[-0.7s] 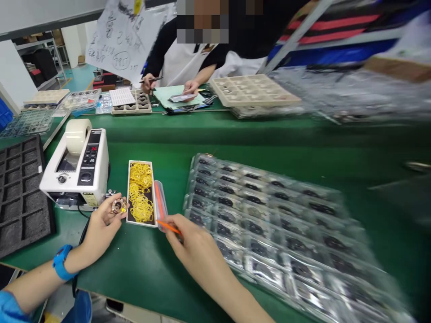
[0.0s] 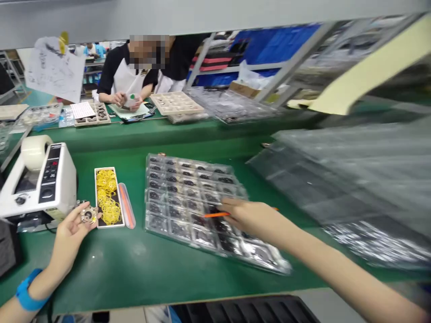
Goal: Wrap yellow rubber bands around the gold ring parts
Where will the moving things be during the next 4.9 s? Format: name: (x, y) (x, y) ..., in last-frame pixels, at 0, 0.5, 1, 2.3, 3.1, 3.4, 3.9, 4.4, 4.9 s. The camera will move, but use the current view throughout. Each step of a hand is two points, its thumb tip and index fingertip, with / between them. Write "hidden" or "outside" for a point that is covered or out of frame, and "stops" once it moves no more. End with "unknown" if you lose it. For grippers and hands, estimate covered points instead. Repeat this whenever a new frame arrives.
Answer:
orange stick tool: (218, 215) (126, 216) (119, 214) (110, 217) (118, 236) (118, 239) (117, 238) (116, 235) (120, 245)
gold ring watch case: (89, 215) (96, 223) (99, 225) (99, 225) (98, 227) (99, 229) (98, 229) (98, 227) (97, 235)
left hand: (95, 217)/(89, 202) (101, 227)/(102, 210) (102, 228)/(107, 212) (104, 224)/(105, 222) (106, 229)/(104, 221) (105, 233)/(106, 223) (104, 232)/(106, 225) (105, 228)/(103, 224) (105, 234)/(97, 235)
right hand: (218, 196)/(235, 210) (109, 216)/(115, 228) (102, 220)/(106, 228) (103, 219)/(104, 226) (105, 226)/(102, 226) (105, 231)/(102, 229) (104, 229)/(100, 229) (104, 227)/(101, 229) (106, 231)/(104, 240)

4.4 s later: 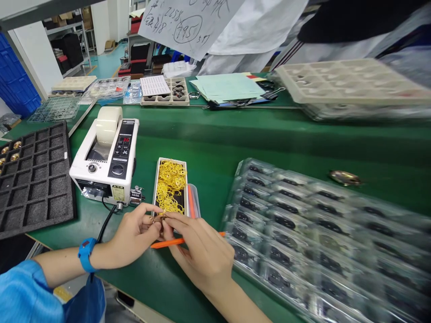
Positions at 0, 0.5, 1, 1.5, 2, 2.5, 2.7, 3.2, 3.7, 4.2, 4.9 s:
orange stick tool: (186, 240) (188, 254) (189, 245) (200, 231) (210, 229) (201, 228) (206, 227) (198, 228) (199, 226) (195, 226) (195, 241)
gold ring watch case: (158, 220) (157, 228) (154, 224) (161, 219) (171, 219) (171, 224) (178, 231) (180, 234) (177, 233) (175, 232) (208, 259)
round metal case back: hidden hidden hidden (159, 214) (169, 216) (168, 220) (172, 226) (175, 231) (175, 232) (173, 231) hidden
clear tape piece: hidden hidden hidden hidden (95, 194) (126, 197) (150, 200) (175, 243) (173, 243) (171, 238) (172, 266)
left hand: (170, 225)/(163, 218) (168, 232)/(155, 228) (163, 229)/(154, 228) (161, 216)/(155, 230) (138, 223)/(140, 207) (111, 197)/(113, 208) (141, 206)/(135, 217) (177, 232)/(162, 243) (174, 231)/(162, 243) (171, 230)/(157, 241) (162, 235)/(187, 238)
right hand: (167, 224)/(165, 224) (170, 229)/(164, 236) (166, 226)/(170, 243) (171, 215)/(168, 234) (175, 225)/(175, 234) (179, 229)/(177, 236) (187, 231)/(182, 240) (187, 228)/(184, 244) (187, 232)/(184, 246) (183, 231)/(182, 246) (196, 260)/(178, 251)

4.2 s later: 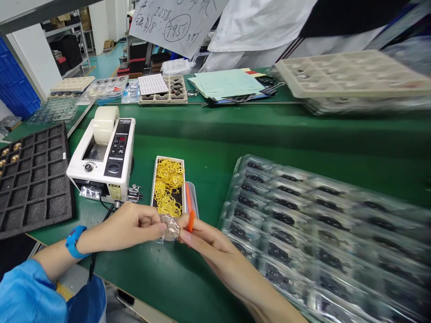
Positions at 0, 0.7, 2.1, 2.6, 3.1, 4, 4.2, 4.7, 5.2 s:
orange stick tool: (191, 223) (189, 237) (194, 158) hidden hidden (196, 263) (182, 258) (198, 262) (223, 261)
gold ring watch case: (169, 228) (199, 253) hidden (232, 156) stops
gold ring watch case: (15, 159) (15, 159) (15, 159) (15, 167) (127, 213) (153, 210) (152, 209) (159, 212) (154, 217)
clear tape piece: (166, 235) (167, 262) hidden hidden hidden hidden hidden hidden hidden
left hand: (166, 227)/(153, 238) (158, 232)/(182, 235) (33, 179)/(34, 176) (21, 162)/(16, 159) (109, 213)/(125, 203) (149, 205)/(161, 196) (149, 205)/(158, 196) (158, 218)/(163, 199) (164, 218)/(164, 208)
right hand: (178, 228)/(178, 243) (189, 255)/(174, 248) (194, 162)/(192, 166) unknown

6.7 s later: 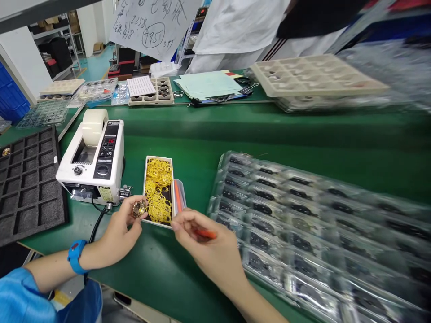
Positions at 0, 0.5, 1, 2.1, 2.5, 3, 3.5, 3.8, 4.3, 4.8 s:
orange stick tool: (204, 233) (365, 297) outside (185, 218) (181, 219) (169, 221) (166, 220) (183, 274) (177, 234) (178, 235)
gold ring watch case: (140, 208) (132, 204) (133, 203) (151, 218) (151, 218) (149, 216) (148, 215) (139, 215) (145, 217) (144, 221)
round metal case back: hidden hidden outside (152, 219) (151, 219) (150, 220) hidden hidden hidden hidden
left hand: (142, 220)/(147, 201) (142, 212)/(135, 193) (139, 209)/(134, 190) (151, 229)/(158, 204) (153, 230)/(159, 205) (159, 219)/(156, 211) (154, 219)/(154, 218) (144, 217)/(140, 217) (153, 225)/(150, 213) (148, 227)/(153, 217)
right hand: (171, 220)/(173, 231) (257, 228)/(246, 233) outside (158, 214)/(158, 224) (157, 214)/(157, 222) (157, 216)/(157, 222) (156, 212)/(155, 223) (153, 243)/(148, 243) (153, 219)/(149, 219) (153, 222)/(147, 221)

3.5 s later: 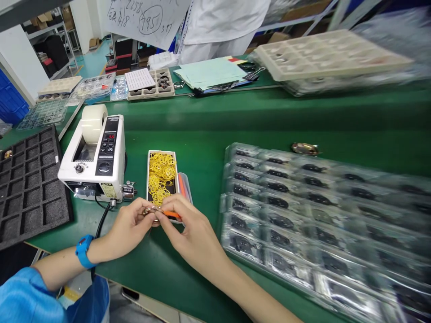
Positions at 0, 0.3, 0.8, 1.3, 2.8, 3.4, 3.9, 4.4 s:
orange stick tool: (171, 214) (192, 268) (184, 229) (184, 230) (180, 247) (185, 229) (189, 232) (208, 228)
gold ring watch case: (152, 211) (143, 211) (149, 212) (148, 217) (146, 221) (147, 213) (156, 218) (164, 211)
round metal case back: hidden hidden hidden hidden hidden (147, 210) (156, 216) (164, 210)
left hand: (159, 215)/(159, 213) (149, 213)/(145, 213) (158, 221)/(154, 209) (153, 222)/(158, 212) (154, 228)/(151, 221) (158, 215)/(160, 210) (153, 227)/(154, 208) (92, 193)/(94, 202)
right hand: (161, 207)/(160, 218) (158, 238)/(154, 239) (158, 215)/(153, 214) (158, 217)/(152, 216) (158, 224)/(159, 236) (158, 214)/(165, 237) (161, 217)/(165, 231) (172, 219)/(172, 226)

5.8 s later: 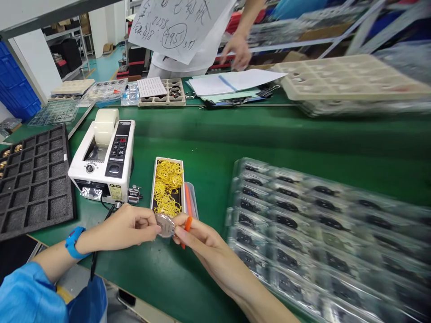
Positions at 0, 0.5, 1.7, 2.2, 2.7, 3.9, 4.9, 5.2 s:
orange stick tool: (187, 229) (189, 228) hidden (230, 168) (228, 213) (216, 255) (187, 253) (235, 255)
gold ring watch case: (165, 225) (163, 225) hidden (175, 144) stops
gold ring watch case: hidden hidden outside outside (4, 249) (159, 203) (159, 210) (157, 219)
left hand: (160, 231)/(151, 238) (152, 212)/(153, 217) (2, 223)/(6, 224) unknown

